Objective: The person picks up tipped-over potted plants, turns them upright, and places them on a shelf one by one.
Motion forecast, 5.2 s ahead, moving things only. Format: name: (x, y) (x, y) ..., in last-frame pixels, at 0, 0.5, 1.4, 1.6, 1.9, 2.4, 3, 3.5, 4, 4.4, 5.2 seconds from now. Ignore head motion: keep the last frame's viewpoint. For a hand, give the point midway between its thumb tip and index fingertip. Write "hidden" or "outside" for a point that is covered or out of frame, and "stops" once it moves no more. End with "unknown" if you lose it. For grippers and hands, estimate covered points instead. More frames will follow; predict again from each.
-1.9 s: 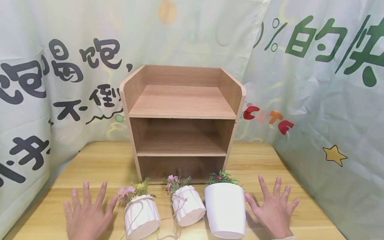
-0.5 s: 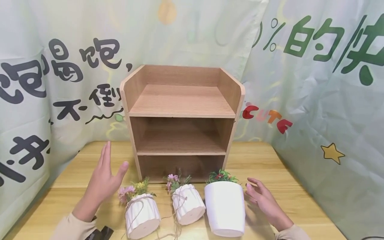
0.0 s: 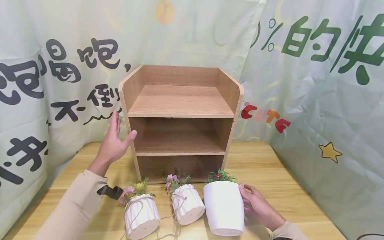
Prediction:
large white pot with red flowers: (224, 205) (224, 205) (224, 205) (224, 205) (224, 204) (226, 202) (227, 196) (227, 192) (227, 188) (228, 185) (227, 176)
left hand: (127, 120) (138, 111) (137, 114) (138, 114) (138, 114) (137, 114) (138, 114) (138, 115) (137, 116) stops
right hand: (246, 187) (242, 191) (236, 194) (237, 193) (239, 192) (241, 189) (241, 184) (244, 179) (245, 174) (246, 169) (247, 161)

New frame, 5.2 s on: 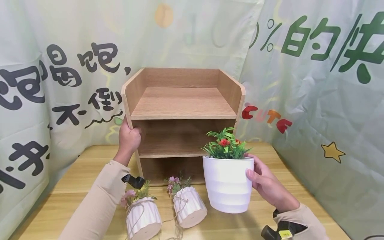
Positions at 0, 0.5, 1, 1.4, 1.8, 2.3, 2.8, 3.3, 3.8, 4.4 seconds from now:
large white pot with red flowers: (228, 178) (228, 172) (227, 166) (227, 161) (229, 155) (229, 148) (228, 140) (226, 132) (227, 123) (228, 109)
right hand: (248, 162) (248, 157) (248, 152) (249, 147) (250, 141) (251, 133) (249, 126) (249, 119) (251, 112) (253, 100)

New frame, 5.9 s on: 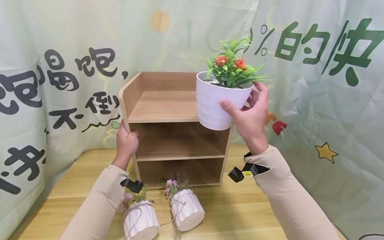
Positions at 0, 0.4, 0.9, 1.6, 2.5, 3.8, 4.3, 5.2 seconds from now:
large white pot with red flowers: (223, 95) (221, 93) (218, 93) (215, 92) (214, 90) (212, 87) (212, 85) (209, 83)
right hand: (240, 88) (237, 87) (233, 86) (228, 84) (225, 85) (209, 89) (205, 90) (207, 93)

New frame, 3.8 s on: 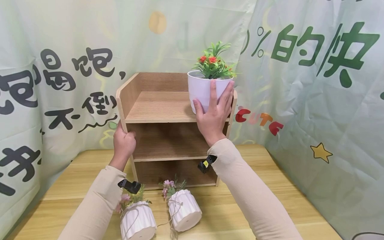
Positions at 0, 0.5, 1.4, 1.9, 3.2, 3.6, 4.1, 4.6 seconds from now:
right hand: (207, 90) (203, 91) (205, 93) (205, 97) (201, 128) (197, 142) (193, 158) (189, 171)

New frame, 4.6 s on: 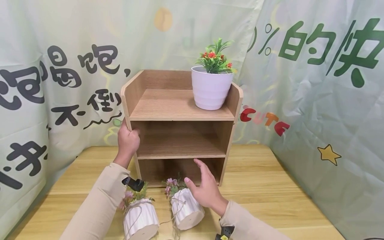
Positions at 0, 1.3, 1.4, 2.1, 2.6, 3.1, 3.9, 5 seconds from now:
small ribbed white pot with pink flowers: (187, 205) (186, 205) (186, 206) (186, 206) (185, 204) (184, 202) (184, 194) (183, 182)
right hand: (193, 170) (185, 192) (185, 193) (184, 198) (185, 198) (185, 196) (186, 189) (187, 177)

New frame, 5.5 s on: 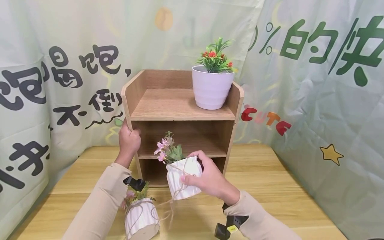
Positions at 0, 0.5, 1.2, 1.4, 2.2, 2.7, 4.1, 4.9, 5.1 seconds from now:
small ribbed white pot with pink flowers: (183, 174) (184, 166) (187, 156) (188, 151) (188, 134) (188, 121) (183, 103) (180, 100) (179, 99)
right hand: (188, 170) (189, 164) (192, 151) (193, 147) (194, 131) (195, 118) (188, 101) (184, 98) (182, 97)

